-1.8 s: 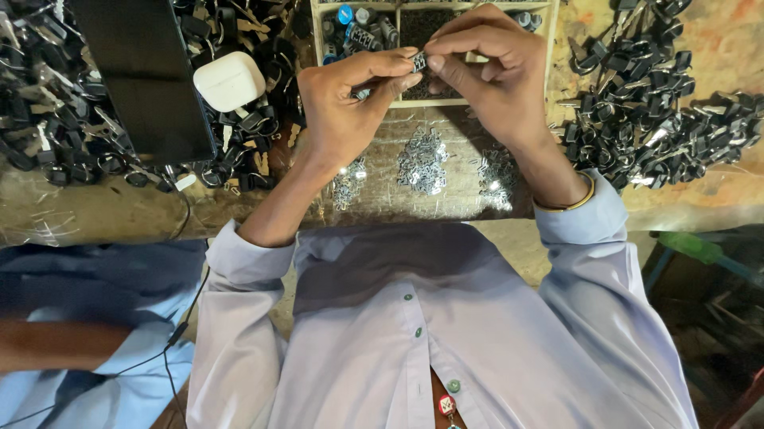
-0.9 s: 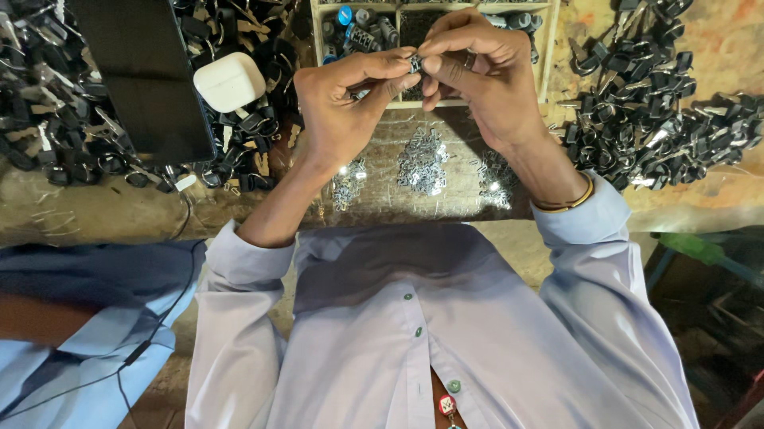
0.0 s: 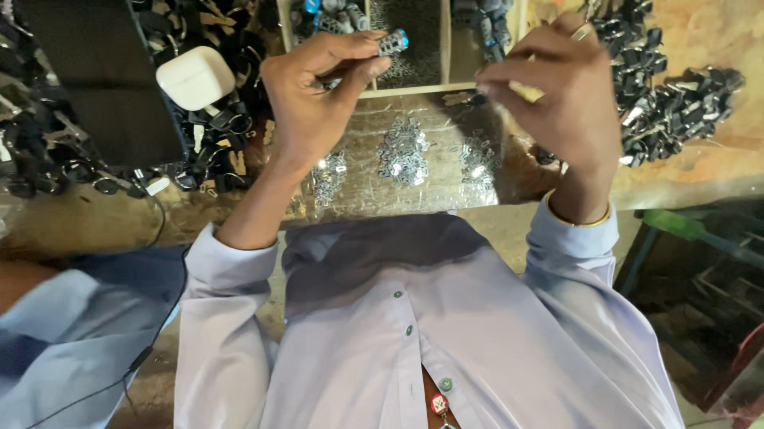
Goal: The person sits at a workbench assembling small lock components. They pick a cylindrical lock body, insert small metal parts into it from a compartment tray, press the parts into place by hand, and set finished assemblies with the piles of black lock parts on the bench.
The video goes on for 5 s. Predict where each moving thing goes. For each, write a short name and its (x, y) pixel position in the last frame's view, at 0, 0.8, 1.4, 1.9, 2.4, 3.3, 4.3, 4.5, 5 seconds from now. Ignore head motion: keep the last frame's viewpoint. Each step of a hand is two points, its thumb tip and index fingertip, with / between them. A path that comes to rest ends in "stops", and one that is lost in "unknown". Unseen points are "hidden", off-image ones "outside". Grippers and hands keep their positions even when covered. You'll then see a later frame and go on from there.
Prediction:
lock cylinder with blue cap: (392, 44) (383, 221) (378, 213) (373, 212) (338, 219) (387, 212) stops
left hand: (382, 58)/(375, 46) (377, 231)/(369, 211) (377, 222)/(370, 210) (363, 226)/(360, 215) (338, 230)/(328, 219) (380, 225)/(378, 213) stops
right hand: (489, 86)/(492, 77) (429, 225)/(451, 183) (407, 221)/(404, 212) (386, 222)/(379, 210) (369, 227)/(372, 196) (398, 220)/(405, 208) (428, 226)/(442, 196) (434, 225)/(435, 221) (419, 217)/(419, 210)

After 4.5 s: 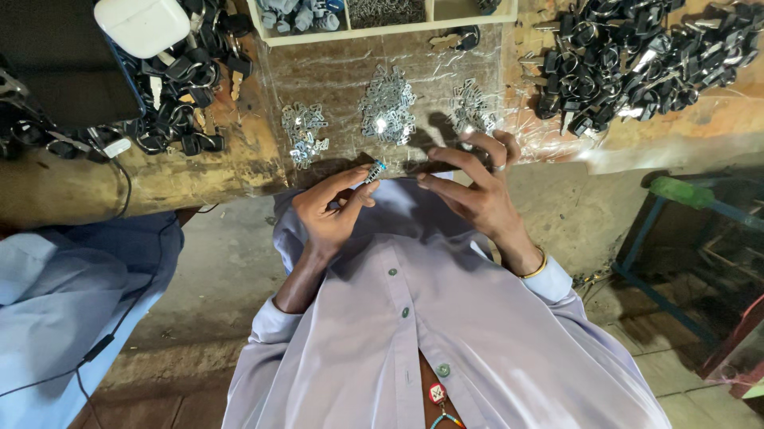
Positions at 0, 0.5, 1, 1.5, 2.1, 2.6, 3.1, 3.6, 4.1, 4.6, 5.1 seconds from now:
lock cylinder with blue cap: (375, 172) (375, 171) (377, 172) (353, 174) (367, 172) (355, 175) (353, 174) (362, 168) (363, 170) (325, 179) (357, 175)
left hand: (371, 186)/(362, 171) (370, 185)/(363, 170) (370, 186)/(365, 171) (351, 187)/(342, 172) (362, 185)/(356, 171) (352, 187)/(344, 175) (351, 187)/(342, 174) (356, 183)/(349, 168) (352, 186)/(350, 173) (325, 189)/(314, 180) (352, 187)/(345, 173)
right hand: (423, 183)/(423, 178) (405, 173)/(403, 163) (386, 181)/(394, 173) (372, 187)/(380, 155) (388, 179)/(386, 172) (366, 177)/(368, 156) (390, 193)/(388, 185) (373, 175)/(370, 163) (370, 184)/(369, 175) (352, 192)/(351, 167) (380, 177)/(378, 172)

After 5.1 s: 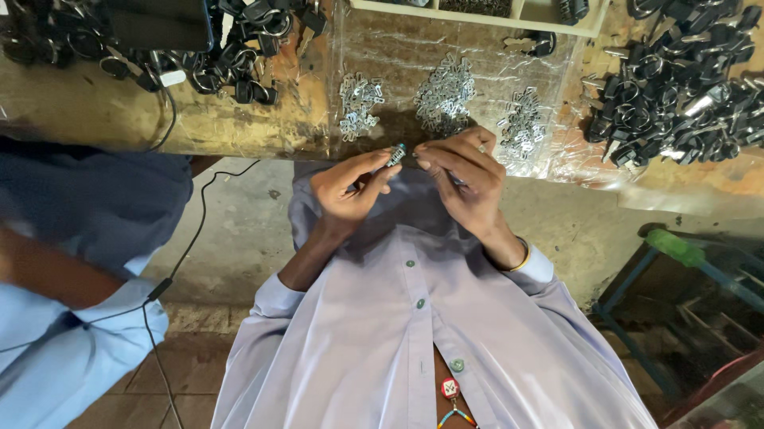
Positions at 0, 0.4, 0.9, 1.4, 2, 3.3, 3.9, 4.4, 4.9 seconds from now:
lock cylinder with blue cap: (395, 156) (402, 156) (411, 163) (420, 170) (416, 164) hidden hidden hidden hidden
black-headed key set: (535, 43) (535, 43) (535, 43) (529, 48) (528, 67) hidden hidden hidden hidden
black-headed key set: hidden hidden hidden hidden hidden hidden hidden (661, 109) (529, 47)
left hand: (387, 168)/(385, 152) (396, 169)/(390, 155) (414, 189)/(418, 178) (417, 175)/(418, 158) (410, 164)/(410, 151) (432, 169)/(422, 151) (435, 123)/(438, 99) outside outside
right hand: (420, 162)/(421, 156) (408, 167)/(420, 152) (428, 176)/(440, 164) (528, 70)/(548, 49) (524, 88)/(542, 72) unknown

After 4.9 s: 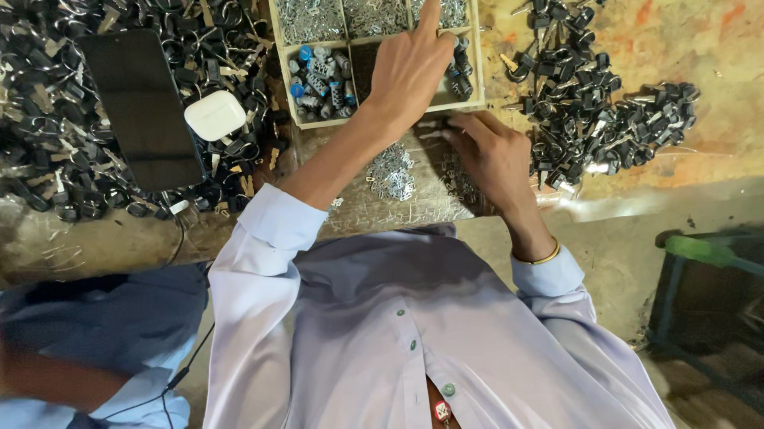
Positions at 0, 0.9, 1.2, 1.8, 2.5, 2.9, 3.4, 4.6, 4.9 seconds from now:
left hand: (429, 47)/(437, 36) (361, 82)/(355, 59) (365, 84)/(356, 60) (365, 86)/(354, 66) (361, 86)/(352, 65) (362, 88)/(353, 69) stops
right hand: (445, 137)/(453, 120) (370, 80)/(377, 72) (385, 52)/(387, 42) (370, 69)/(363, 59) (385, 57)/(392, 52) (368, 75)/(367, 66) (371, 77)/(375, 68) (401, 63)/(398, 59) (388, 62)/(391, 56)

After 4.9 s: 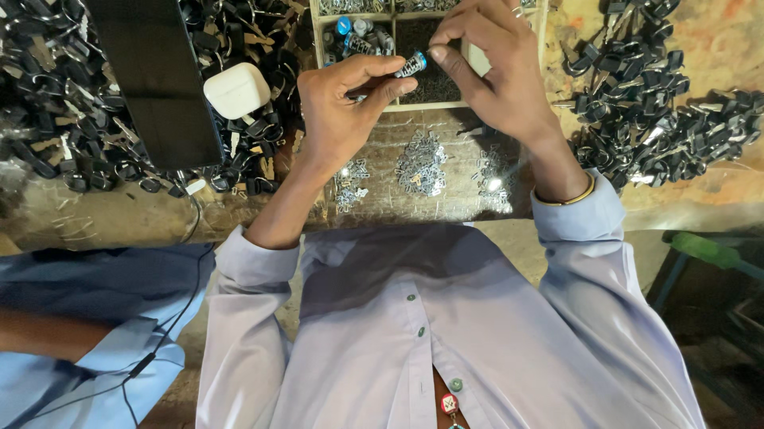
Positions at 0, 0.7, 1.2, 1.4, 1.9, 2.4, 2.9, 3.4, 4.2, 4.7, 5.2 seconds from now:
right hand: (441, 50)/(446, 44) (426, 77)/(428, 66) (424, 81)/(426, 63) (424, 84)/(428, 65) (420, 86)/(426, 66) (426, 70)/(432, 59) (421, 73)/(427, 59) (425, 66)/(421, 61) (418, 74)/(411, 62) (427, 68)/(421, 60) (488, 95)/(488, 83)

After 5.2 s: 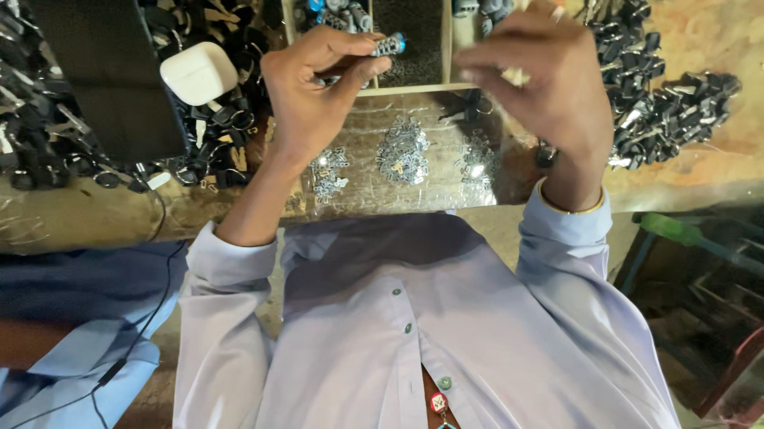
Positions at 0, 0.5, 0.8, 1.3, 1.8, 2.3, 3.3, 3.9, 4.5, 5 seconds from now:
lock cylinder with blue cap: (388, 46) (366, 108) (358, 189) (382, 211) (386, 209) (393, 212) (382, 212) (393, 215) stops
left hand: (382, 59)/(372, 47) (355, 117)/(344, 106) (357, 198)/(345, 177) (380, 221)/(373, 202) (385, 221)/(379, 204) (388, 222)/(382, 209) (380, 222)/(373, 210) (387, 227)/(383, 214) stops
right hand: (470, 73)/(470, 59) (435, 188)/(466, 179) (417, 223)/(431, 195) (418, 234)/(421, 229) (407, 213)/(408, 208) (405, 216)/(413, 206) (404, 222)/(405, 215) (406, 224)/(416, 216) (415, 227)/(417, 215) (405, 224)/(402, 212)

